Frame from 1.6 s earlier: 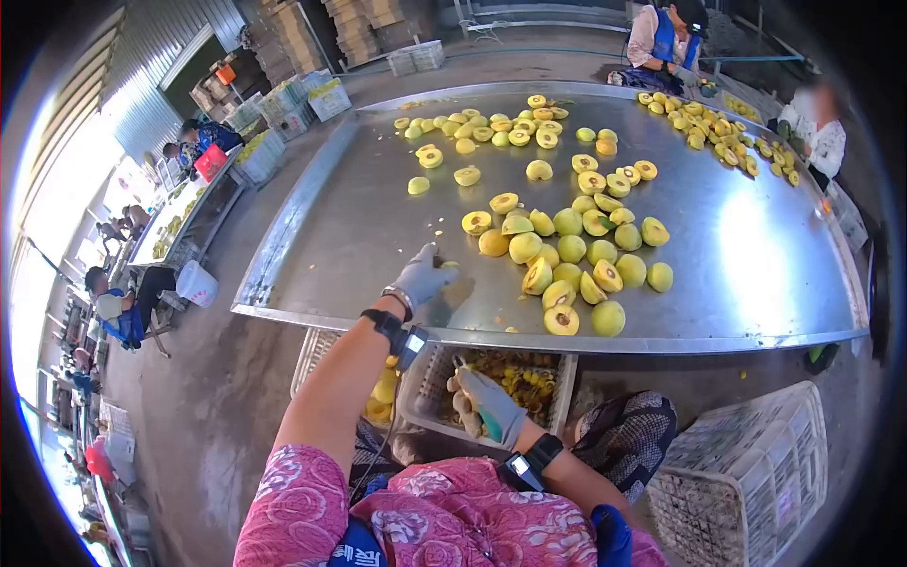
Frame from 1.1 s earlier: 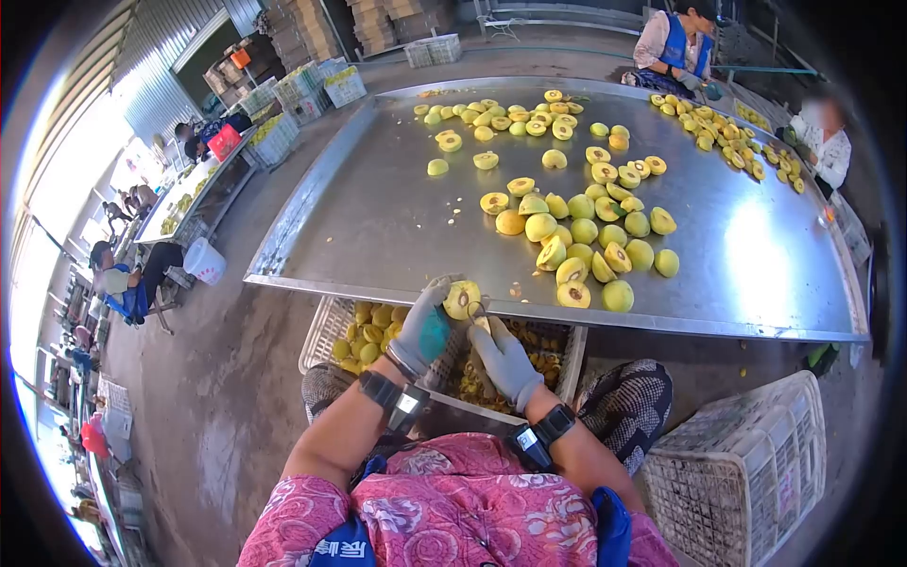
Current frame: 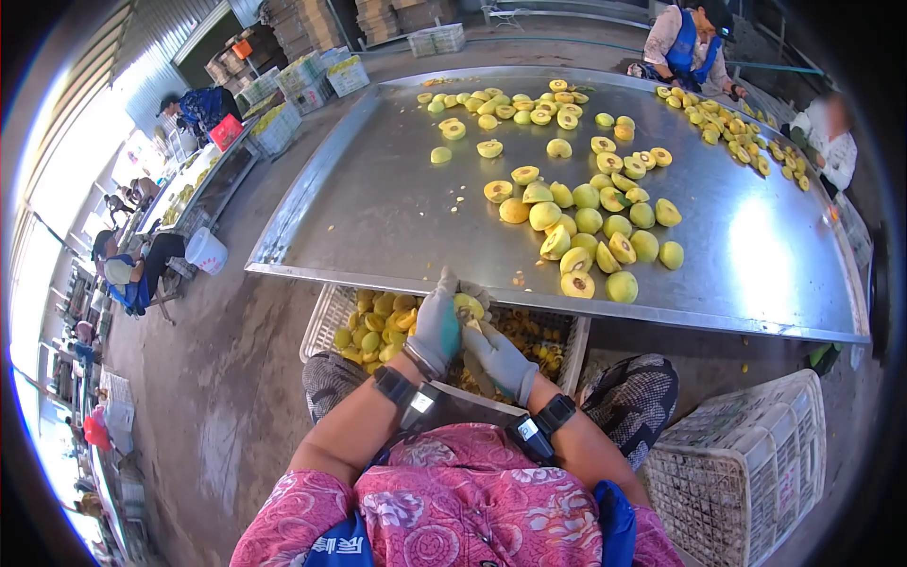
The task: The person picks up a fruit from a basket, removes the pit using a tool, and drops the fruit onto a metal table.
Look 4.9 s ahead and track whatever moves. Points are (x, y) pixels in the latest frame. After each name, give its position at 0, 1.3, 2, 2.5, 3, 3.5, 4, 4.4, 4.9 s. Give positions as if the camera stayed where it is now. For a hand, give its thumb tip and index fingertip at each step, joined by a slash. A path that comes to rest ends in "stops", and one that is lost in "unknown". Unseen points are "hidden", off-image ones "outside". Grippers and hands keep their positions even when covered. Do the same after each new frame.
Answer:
pitting tool: (472, 325) (486, 330) (487, 314) (489, 317) (476, 318) (463, 333) (455, 352) (474, 359) (492, 388)
orange-yellow peach half: (514, 211) (519, 214) (479, 261) (477, 301) (473, 303) (465, 315) (456, 325) hidden hidden
left hand: (448, 270)/(474, 291) (529, 224)/(523, 195) (465, 246)/(476, 241) (457, 285)/(477, 283) (450, 282)/(473, 289) (446, 276)/(474, 300) (433, 283)/(464, 310) (428, 259)/(423, 237) (564, 250)/(549, 216)
right hand: (466, 332)/(461, 335) (485, 331)/(468, 349) (487, 326)/(478, 339) (484, 322)/(480, 322) (474, 325)/(468, 324) (464, 335)/(454, 355) (467, 339)/(451, 366) (468, 360)/(473, 372) (489, 390)/(499, 389)

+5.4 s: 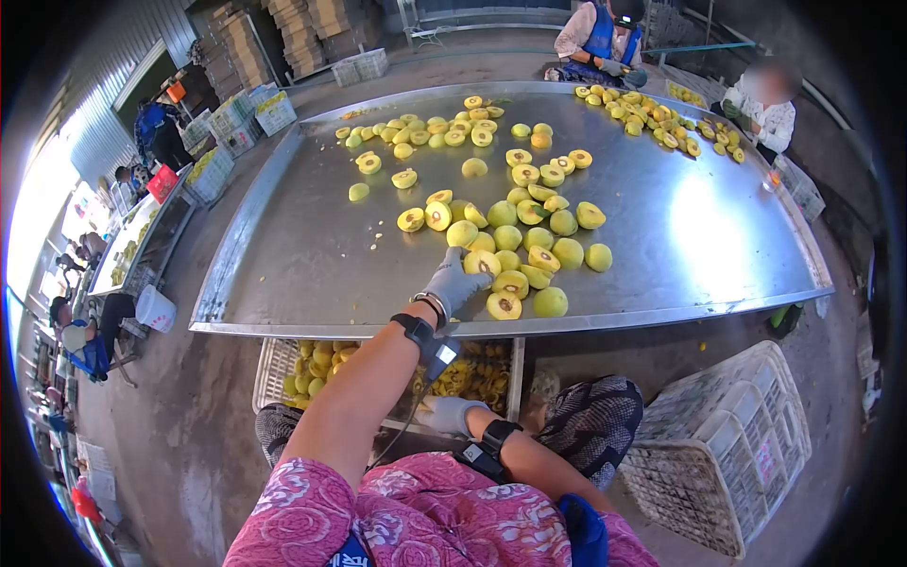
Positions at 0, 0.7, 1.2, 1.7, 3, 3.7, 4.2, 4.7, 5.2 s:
pitting tool: (423, 398) (396, 357) (384, 356) (379, 361) (356, 408) (448, 414) (435, 390) (418, 356) (409, 359)
yellow peach half: (480, 265) (367, 333) (369, 343) (366, 344) (347, 365) hidden hidden hidden hidden
peach half with dark pit: (503, 305) (503, 305) (503, 305) (503, 305) (503, 305) (503, 305) (483, 296) (403, 331) (401, 343)
left hand: (491, 277)/(466, 255) (337, 321)/(357, 306) (337, 327)/(360, 322) (330, 323)/(363, 322) (313, 340)/(346, 338) (462, 328)/(447, 286) (480, 304)/(471, 279) (374, 312)/(395, 311) (382, 331)/(400, 324)
right hand: (413, 413)/(427, 408) (389, 365)/(395, 360) (377, 364)/(383, 357) (371, 370)/(369, 369) (367, 395)/(357, 424) (438, 424)/(456, 411) (431, 397)/(446, 389) (413, 365)/(416, 367) (403, 367)/(400, 361)

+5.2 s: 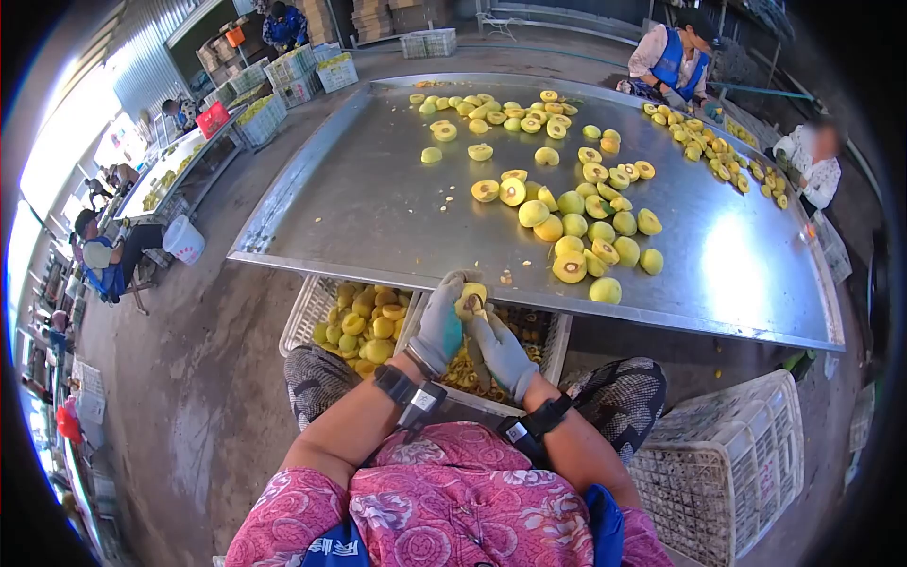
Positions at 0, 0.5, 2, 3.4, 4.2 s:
pitting tool: (479, 315) (476, 313) (478, 339) (506, 315) (487, 309)
yellow peach half: (570, 266) (570, 266) (570, 266) (465, 281) (475, 293)
left hand: (459, 282)/(476, 279) (457, 267)/(485, 278) (403, 256)/(397, 236) (484, 291)/(473, 264) (460, 266)/(476, 271)
right hand: (474, 320)/(467, 315) (478, 319)/(461, 328) (470, 345)/(473, 365) (498, 319)/(492, 315) (479, 314)/(472, 310)

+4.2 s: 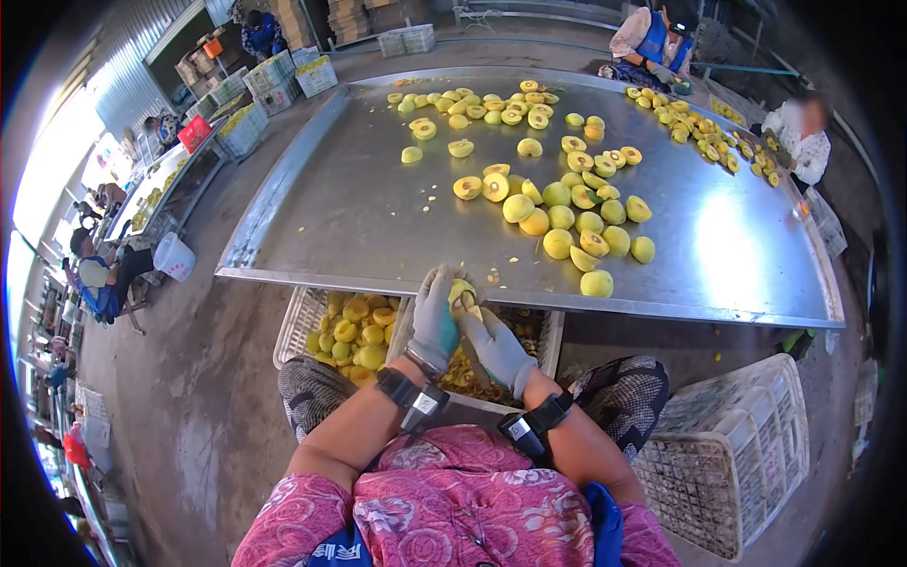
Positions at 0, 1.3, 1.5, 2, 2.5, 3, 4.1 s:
pitting tool: (473, 312) (444, 365) (455, 349) (571, 232) (615, 195) (604, 145) (465, 175)
yellow peach half: (461, 296) (441, 336) (378, 316) hidden hidden hidden hidden
left hand: (442, 270)/(459, 275) (420, 296)/(447, 317) (363, 287)/(380, 296) (362, 258)/(356, 257) (371, 255)/(368, 254) (373, 255)/(373, 250) (369, 247)/(370, 246)
right hand: (465, 318)/(459, 313) (452, 354)/(437, 381) (462, 350)/(447, 375) (558, 241)/(571, 230) (610, 200)/(621, 193) (596, 147)/(606, 145) (463, 180)/(461, 175)

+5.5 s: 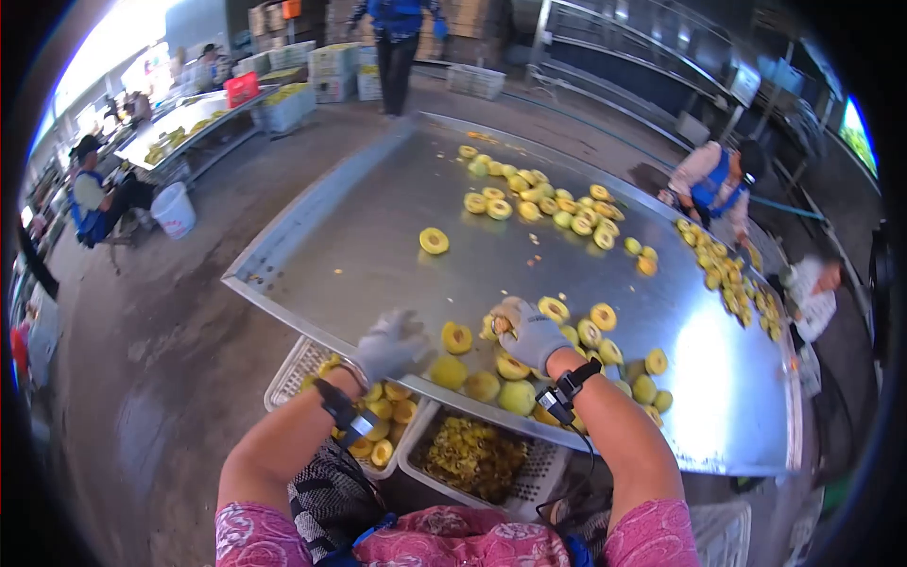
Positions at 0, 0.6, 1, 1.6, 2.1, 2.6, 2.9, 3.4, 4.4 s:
pitting tool: (499, 323) (518, 410) (521, 412) (509, 434) (482, 454) (466, 454) (463, 462) (456, 495) (482, 469)
yellow peach half: (434, 241) (434, 241) (462, 278) (442, 411) (471, 456) (462, 462) (465, 462) (470, 484) hidden
yellow-green peach half: (446, 373) (446, 373) (446, 373) (446, 373) (446, 373) (446, 373) (446, 373) (446, 373) (426, 331)
left hand: (424, 337)/(410, 317) (429, 231)/(405, 215) (462, 283)/(456, 258) (418, 369)/(454, 374) (448, 417)/(475, 408) (434, 417)/(460, 413) (443, 410)/(469, 423) (459, 427)/(482, 450) (466, 366)/(454, 342)
right hand: (504, 333)/(497, 312) (521, 413)/(522, 393) (525, 413)/(525, 394) (495, 449)/(506, 430) (474, 469)/(483, 452) (458, 468)/(470, 450) (453, 475)/(459, 460) (464, 485)/(448, 506) (490, 463)/(469, 481)

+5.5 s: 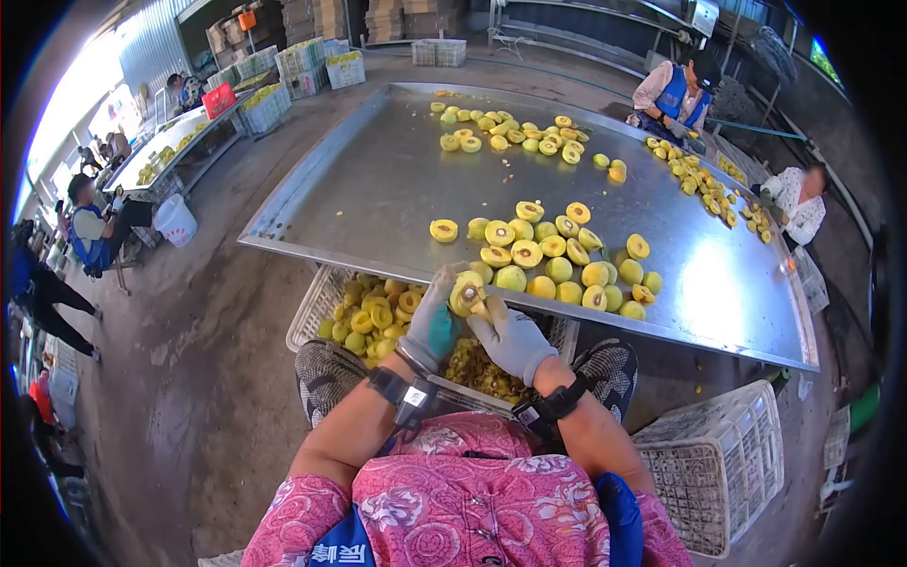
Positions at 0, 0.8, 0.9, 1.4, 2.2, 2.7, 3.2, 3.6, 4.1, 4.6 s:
pitting tool: (479, 308) (487, 305) (485, 304) (471, 318) (474, 306) (468, 309) (459, 314) (455, 327) hidden hidden
yellow-green peach half: (466, 293) (462, 291) (463, 296) (461, 298) (465, 289) (461, 290) (463, 296) (457, 306) (429, 323) (383, 339)
left hand: (443, 269)/(472, 267) (443, 272)/(464, 265) (455, 288)/(468, 272) (444, 276)/(454, 269) (442, 265)/(456, 264) (437, 266)/(452, 268) (449, 263)/(463, 275) (442, 272)/(457, 285) (424, 282)/(441, 301) (386, 296)/(400, 320)
right hand: (475, 322)/(486, 299) (480, 314)/(482, 311) (481, 312)/(482, 305) (466, 325)/(468, 322) (467, 309)/(460, 310) (461, 309)/(453, 314) (457, 315)/(450, 338) (453, 324)/(444, 343) (438, 338)/(428, 358) (405, 349)/(389, 357)

